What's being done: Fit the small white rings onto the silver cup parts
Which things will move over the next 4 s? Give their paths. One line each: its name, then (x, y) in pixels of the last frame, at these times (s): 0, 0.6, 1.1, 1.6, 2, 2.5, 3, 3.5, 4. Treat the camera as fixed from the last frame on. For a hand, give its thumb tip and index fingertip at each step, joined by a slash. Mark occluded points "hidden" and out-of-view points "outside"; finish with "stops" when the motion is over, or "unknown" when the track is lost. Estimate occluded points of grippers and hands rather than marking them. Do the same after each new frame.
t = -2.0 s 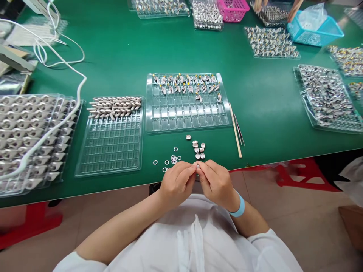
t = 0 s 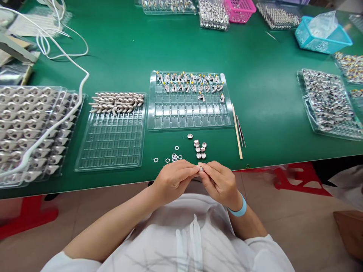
small silver cup part: (201, 169) (200, 173) (200, 173) (198, 174) (197, 176) (198, 175) (199, 170) (198, 168) (197, 172)
left hand: (195, 173)/(204, 173) (198, 178)/(202, 171) (200, 177)/(195, 171) (197, 178)/(197, 175) (195, 179)/(195, 177) (194, 176)/(195, 178) (198, 172)/(196, 171) (199, 171)/(195, 171) (197, 176)/(195, 175)
right hand: (204, 174)/(197, 166) (204, 179)/(195, 168) (204, 178)/(197, 167) (202, 180)/(195, 169) (202, 182)/(196, 170) (201, 181)/(196, 170) (203, 176)/(197, 163) stops

